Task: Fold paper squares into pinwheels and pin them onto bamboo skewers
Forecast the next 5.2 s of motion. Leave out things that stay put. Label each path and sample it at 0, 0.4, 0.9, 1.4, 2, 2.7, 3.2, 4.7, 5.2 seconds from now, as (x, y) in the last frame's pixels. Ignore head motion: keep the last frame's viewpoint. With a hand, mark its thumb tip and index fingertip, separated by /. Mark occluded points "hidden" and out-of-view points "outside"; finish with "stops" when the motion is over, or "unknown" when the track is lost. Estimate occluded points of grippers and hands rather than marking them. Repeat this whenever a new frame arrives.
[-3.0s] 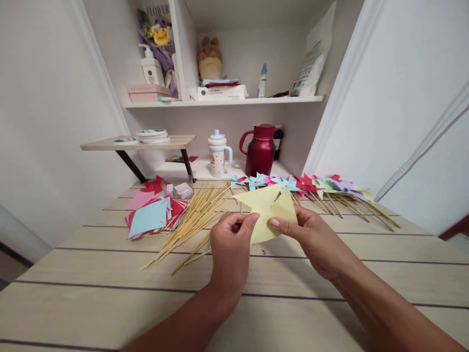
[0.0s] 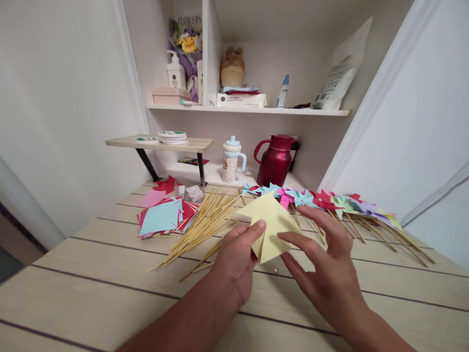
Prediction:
yellow paper pinwheel: (268, 224) (276, 226) (270, 222) (273, 221) (276, 221) (285, 227) (292, 235) (296, 233) (289, 238)
left hand: (268, 221)/(269, 219) (273, 225)/(274, 224) (275, 224)/(274, 226) (277, 226)/(278, 232) (280, 229)/(280, 237) (280, 229)/(280, 239) (275, 234)/(282, 245) (297, 236)/(292, 236) (288, 236)/(281, 244)
right hand: (289, 246)/(281, 239) (293, 245)/(284, 237) (289, 241)/(286, 244) (288, 240)/(287, 245) (287, 240)/(287, 247) (296, 234)/(306, 207) (294, 240)/(294, 214) (288, 236)/(282, 222) (283, 239)/(277, 227)

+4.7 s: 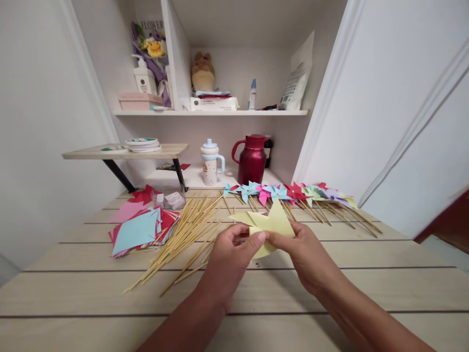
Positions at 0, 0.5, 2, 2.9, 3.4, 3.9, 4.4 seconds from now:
yellow paper pinwheel: (268, 228) (262, 233) (249, 223) (250, 225) (267, 235) (269, 239) (269, 241)
left hand: (268, 231)/(265, 231) (261, 232)/(256, 240) (250, 225)/(249, 226) (253, 228)/(255, 239) (261, 236)/(269, 239) (261, 236)/(268, 241) (261, 239)/(266, 245)
right hand: (261, 232)/(257, 219) (257, 236)/(253, 224) (263, 235)/(262, 240) (262, 236)/(264, 242) (290, 205)/(281, 195) (271, 225)/(267, 223) (266, 226)/(269, 232)

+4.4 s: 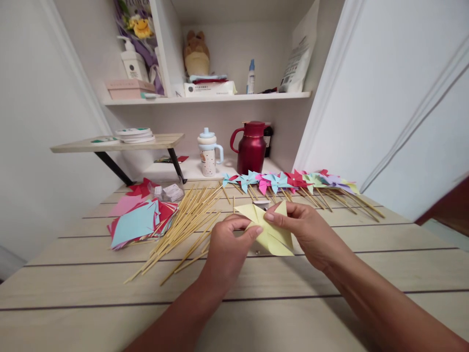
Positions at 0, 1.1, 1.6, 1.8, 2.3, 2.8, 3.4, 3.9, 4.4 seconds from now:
yellow paper pinwheel: (267, 229) (259, 225) (261, 227) (263, 229) (271, 206) (261, 212) (262, 213) (261, 215) (240, 213)
left hand: (260, 227)/(265, 233) (252, 225)/(258, 233) (254, 225)/(260, 236) (257, 226)/(262, 236) (247, 207)/(252, 209) (270, 221)/(268, 210) (263, 218)/(260, 214) (259, 216)/(259, 214) (240, 212)/(245, 212)
right hand: (265, 214)/(268, 220) (259, 220)/(263, 227) (258, 228)/(263, 227) (257, 230)/(264, 227) (273, 205)/(276, 208) (264, 213)/(268, 216) (263, 216)/(267, 219) (261, 219)/(266, 220) (268, 211)/(266, 196)

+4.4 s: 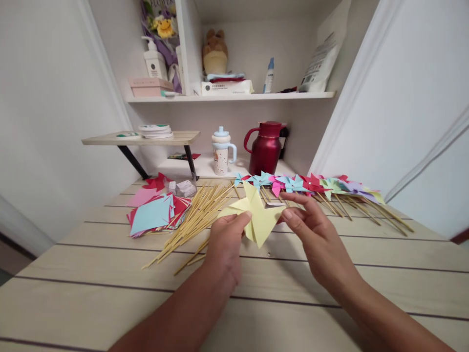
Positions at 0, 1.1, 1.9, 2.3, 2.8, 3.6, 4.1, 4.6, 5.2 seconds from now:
yellow paper pinwheel: (254, 212) (259, 209) (266, 211) (265, 210) (267, 212) (265, 213) (268, 212) (273, 222) (278, 229)
left hand: (255, 211)/(260, 211) (259, 211)/(256, 217) (267, 215)/(261, 219) (269, 215)/(264, 219) (269, 217)/(267, 216) (265, 216)/(264, 221) (257, 217)/(263, 218) (260, 227)/(270, 225) (265, 226)/(275, 229)
right hand: (285, 212)/(282, 197) (275, 224)/(274, 226) (275, 222)/(279, 229) (275, 222)/(279, 228) (276, 224)/(279, 229) (274, 223)/(276, 223) (283, 216)/(287, 188) (278, 221)/(289, 183) (285, 227)/(279, 228)

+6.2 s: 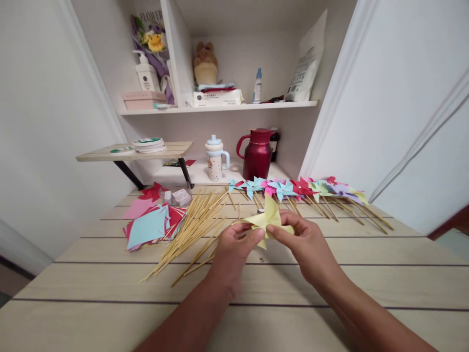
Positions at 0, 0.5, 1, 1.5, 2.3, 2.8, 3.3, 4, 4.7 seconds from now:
yellow paper pinwheel: (267, 222) (269, 222) (268, 222) (258, 222) (241, 215) (239, 215) (239, 217) stops
left hand: (266, 230)/(263, 223) (265, 229)/(261, 227) (263, 227)/(260, 222) (257, 226)/(257, 228) (240, 217)/(239, 222) (239, 218)/(239, 224) (240, 220)/(239, 228) stops
right hand: (267, 226)/(273, 232) (269, 226)/(274, 233) (269, 227)/(271, 232) (265, 226)/(266, 227) (266, 253)/(269, 258) (264, 259)/(264, 262) (277, 275)/(274, 282) (265, 269)/(269, 271) (264, 262)/(265, 266)

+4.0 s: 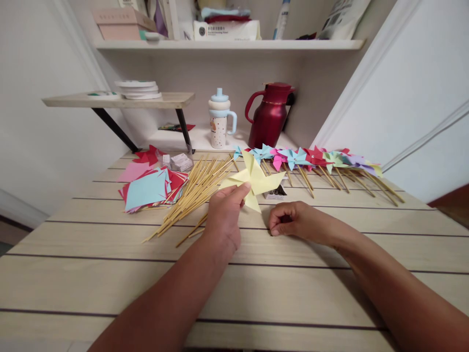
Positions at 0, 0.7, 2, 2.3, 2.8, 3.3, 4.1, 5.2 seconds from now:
yellow paper pinwheel: (252, 181) (254, 181) (257, 183) (258, 183) (262, 187) (263, 187) (266, 191) (269, 192)
small metal pin: hidden (260, 224) hidden (270, 228) (276, 232) (277, 236) hidden hidden
left hand: (253, 183)/(250, 192) (255, 184)/(252, 192) (257, 186)/(256, 191) (259, 185)/(257, 191) (264, 189)/(260, 193) (266, 189)/(262, 194) (269, 191)/(264, 196) (270, 191)/(267, 196)
right hand: (271, 233)/(275, 235) (270, 226)/(271, 230) (268, 223)/(262, 228) (273, 224)/(267, 229) (286, 231)/(278, 234) (283, 237)/(277, 236) (282, 235)/(280, 239) (279, 241)/(276, 239)

